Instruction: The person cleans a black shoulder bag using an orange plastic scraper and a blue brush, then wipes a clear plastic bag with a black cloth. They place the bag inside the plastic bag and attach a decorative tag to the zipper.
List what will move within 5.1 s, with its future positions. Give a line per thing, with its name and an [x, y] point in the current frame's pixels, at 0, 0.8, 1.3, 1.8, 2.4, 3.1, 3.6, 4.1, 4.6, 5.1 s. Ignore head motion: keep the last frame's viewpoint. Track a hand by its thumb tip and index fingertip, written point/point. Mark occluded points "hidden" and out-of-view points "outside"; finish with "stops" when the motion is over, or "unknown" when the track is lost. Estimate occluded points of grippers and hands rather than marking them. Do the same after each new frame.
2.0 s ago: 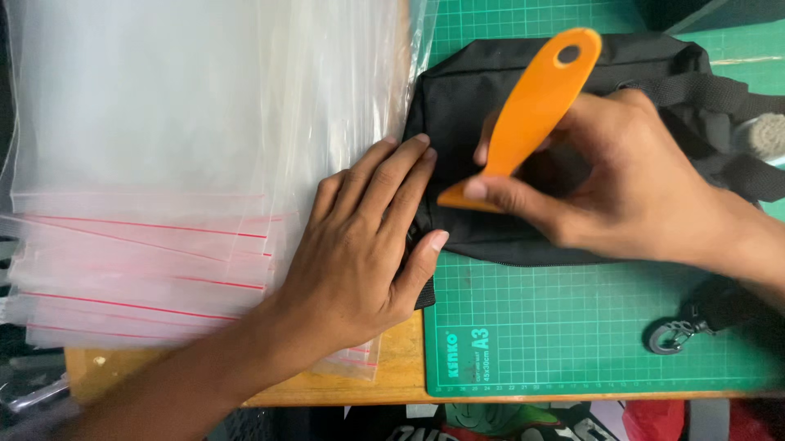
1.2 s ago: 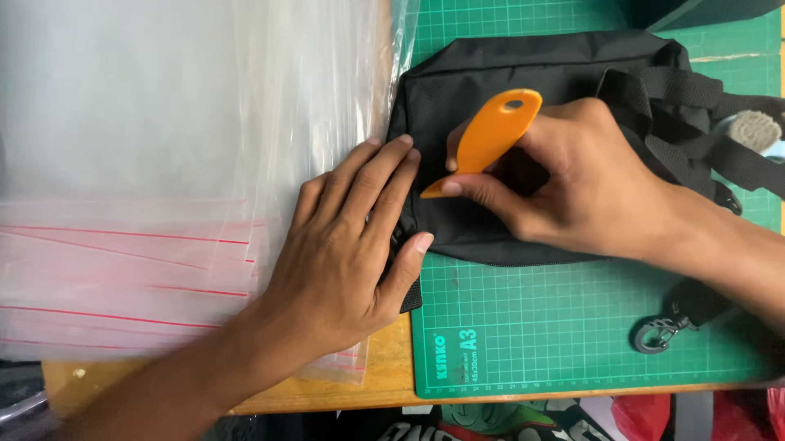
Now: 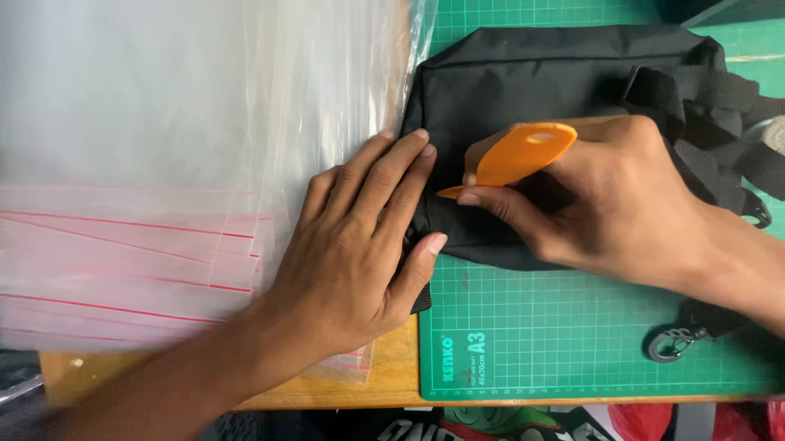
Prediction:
orange plastic scraper: [509, 159] [498, 204] outside outside outside outside outside hidden hidden hidden
light blue brush: [775, 135] [775, 135] [775, 135] [775, 135] [775, 135] [643, 167] [523, 196] [514, 128] [500, 180] [532, 209]
left hand: [441, 239]/[432, 155] [439, 237]/[431, 153] [441, 236]/[440, 150] [445, 234]/[442, 151] [441, 220]/[426, 148] [429, 216]/[423, 137] [432, 230]/[422, 144] stops
right hand: [465, 199]/[478, 183] [458, 206]/[461, 202] unknown

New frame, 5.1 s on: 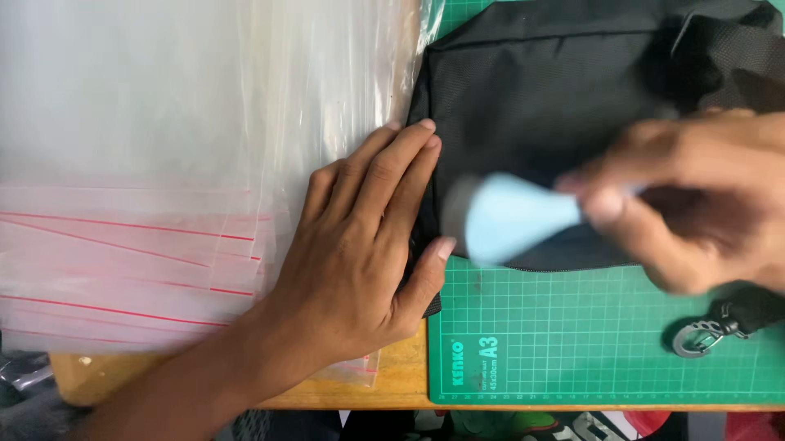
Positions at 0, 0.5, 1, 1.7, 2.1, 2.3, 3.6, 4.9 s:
light blue brush: [558, 211] [560, 102] [526, 151] [536, 194] [554, 124] [533, 161] [559, 114] [585, 136]
right hand: [582, 186]/[566, 179] [589, 112]/[587, 104] [555, 150]/[555, 134] [556, 185]/[553, 168] [566, 144]/[575, 138] [560, 152]/[563, 151] [578, 123]/[600, 93] [445, 181]/[462, 148]

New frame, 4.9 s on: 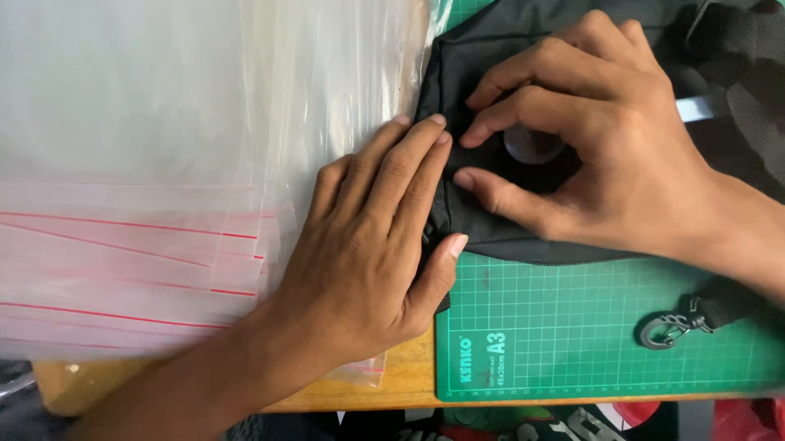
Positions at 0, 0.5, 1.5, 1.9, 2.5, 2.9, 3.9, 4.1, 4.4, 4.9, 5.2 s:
light blue brush: [601, 125] [600, 125] [596, 123] [598, 121] [616, 107] [627, 105] [559, 173] [539, 133] [663, 90] outside outside
black shoulder bag: [595, 129] [595, 129] [595, 129] [595, 129] [595, 129] [595, 129] [595, 129] [595, 129] [595, 129] [599, 151] [468, 202]
left hand: [460, 236]/[446, 139] [459, 237]/[446, 141] [459, 237]/[446, 140] [461, 241]/[449, 142] [463, 238]/[450, 140] [465, 241]/[452, 142] [471, 247]/[463, 165] [471, 245]/[468, 164] [479, 245]/[501, 190] [531, 275]/[513, 233] [248, 274]/[295, 224]
right hand: [456, 172]/[472, 139] [454, 182]/[475, 142] [456, 178]/[495, 149] [459, 175]/[507, 155] [477, 220]/[463, 182] [488, 202]/[489, 175] [637, 179]/[597, 159] [633, 133]/[605, 114] [778, 106]/[758, 81] outside outside

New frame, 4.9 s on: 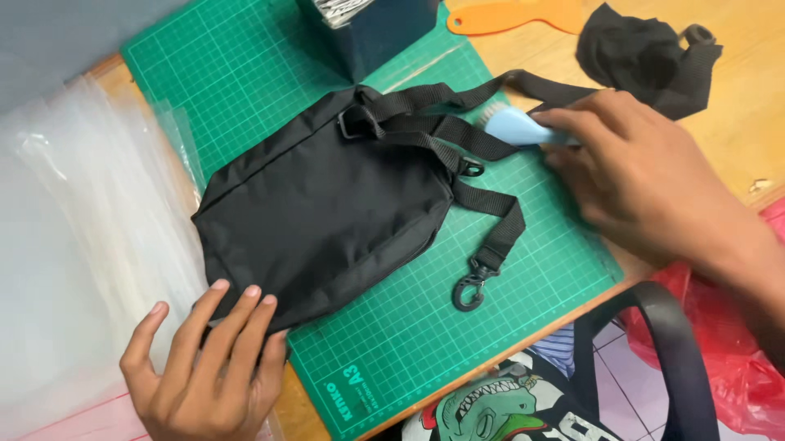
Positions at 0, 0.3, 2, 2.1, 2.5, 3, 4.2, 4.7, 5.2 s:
light blue brush: [537, 131] [530, 127] [565, 138] stops
black shoulder bag: [321, 214] [308, 275] [223, 127] [213, 137] [225, 128] stops
clear plastic zip bag: hidden hidden hidden hidden hidden hidden [330, 376] [409, 320] [412, 293]
black cloth: [626, 51] [626, 51] [626, 51] [626, 51] [626, 51] [626, 51] [626, 51] [616, 45] [653, 90]
left hand: [276, 327]/[273, 301] [120, 416]/[156, 363] unknown
right hand: [550, 158]/[542, 116] [530, 188]/[531, 112] [249, 85]/[214, 28] [212, 141]/[148, 91] [112, 336]/[60, 313] [81, 387]/[43, 396] [473, 291]/[472, 290] [676, 55]/[669, 44] [747, 88]/[747, 72]

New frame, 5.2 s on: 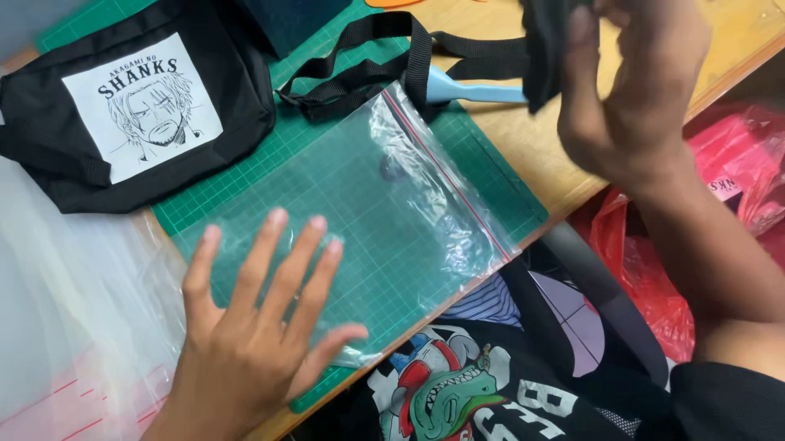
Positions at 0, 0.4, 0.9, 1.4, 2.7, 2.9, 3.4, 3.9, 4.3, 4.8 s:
light blue brush: [470, 92] [470, 92] [462, 27] [513, 33] stops
black strap with clips: [374, 71] [374, 71] [404, 36] [431, 10] stops
clear plastic zip bag: [343, 239] [335, 236] [332, 236] [308, 222] [324, 194] [324, 189] [319, 209] [340, 196] [341, 196] [328, 208]
black cloth: [548, 49] [449, 144] [443, 83] [401, 208] [453, 204] [439, 199] [437, 198] [353, 270] [373, 246] [425, 168]
left hand: [372, 327]/[337, 245] [349, 373]/[338, 340] [318, 360]/[312, 344] [347, 375]/[299, 331] [259, 302]/[105, 264] [239, 333]/[103, 269] [273, 347]/[281, 330] [316, 333]/[290, 275] [325, 340]/[326, 271] [333, 349]/[350, 289]
right hand: [586, 15]/[585, 2] [458, 130]/[437, 104] [429, 75]/[428, 47] [392, 220]/[381, 169] [404, 199]/[406, 177] [397, 198]/[398, 147] [398, 191]/[399, 148] [367, 284]/[335, 238] [378, 255]/[362, 234] [425, 165]/[415, 145]

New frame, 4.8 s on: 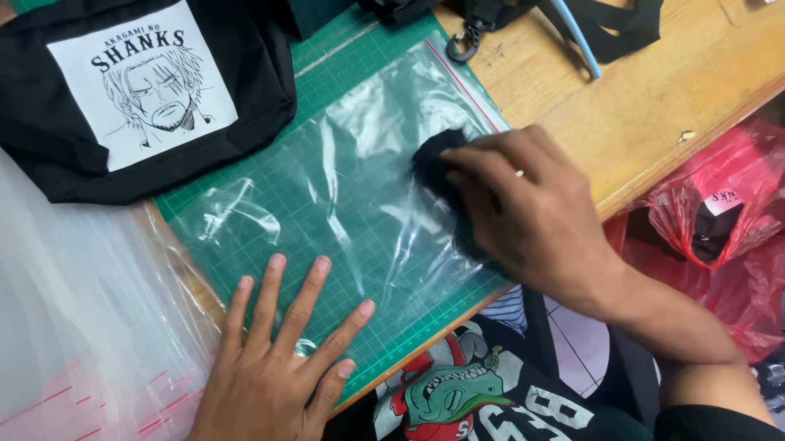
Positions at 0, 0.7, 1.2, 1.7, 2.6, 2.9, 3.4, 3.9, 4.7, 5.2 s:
clear plastic zip bag: [350, 214] [387, 219] [367, 246] [391, 251] [382, 228] [379, 220] [372, 237] [367, 241] [377, 240] [368, 233]
black cloth: [442, 165] [323, 218] [352, 148] [334, 195] [315, 198] [323, 196] [324, 201] [311, 233] [437, 75] [455, 169]
left hand: [353, 365]/[371, 301] [362, 377]/[377, 308] [375, 417]/[340, 291] [352, 292]/[279, 222] [197, 242]/[169, 231] [173, 235]/[171, 257] [138, 245]/[120, 249] [156, 248]/[138, 245] [366, 313]/[317, 209] [380, 338]/[316, 206]
right hand: [459, 174]/[451, 153] [346, 239]/[322, 223] [366, 160]/[363, 136] [347, 205]/[349, 190] [331, 203]/[333, 182] [342, 201]/[336, 182] [345, 206]/[337, 192] [352, 318]/[289, 285] [452, 76]/[443, 65] [472, 195]/[461, 169]

